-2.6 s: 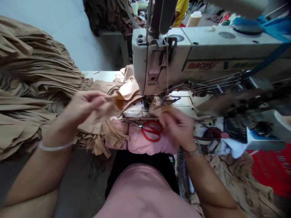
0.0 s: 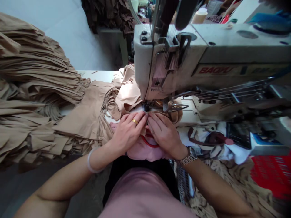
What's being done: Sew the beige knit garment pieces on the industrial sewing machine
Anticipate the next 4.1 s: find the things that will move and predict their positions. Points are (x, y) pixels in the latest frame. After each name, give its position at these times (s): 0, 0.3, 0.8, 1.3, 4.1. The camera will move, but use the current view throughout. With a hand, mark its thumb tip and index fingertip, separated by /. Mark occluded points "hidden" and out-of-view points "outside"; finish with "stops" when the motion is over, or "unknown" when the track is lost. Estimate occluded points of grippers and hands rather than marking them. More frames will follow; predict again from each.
beige knit garment piece: (140, 107) (140, 106) (141, 107) (139, 103) (137, 97)
left hand: (142, 125)/(147, 116) (141, 122)/(146, 113) (143, 125)/(147, 119) (144, 118)/(147, 114) (108, 109)/(103, 109)
right hand: (150, 128)/(147, 118) (150, 123)/(147, 114) (152, 126)/(146, 121) (151, 119)/(147, 112) (179, 132)/(178, 129)

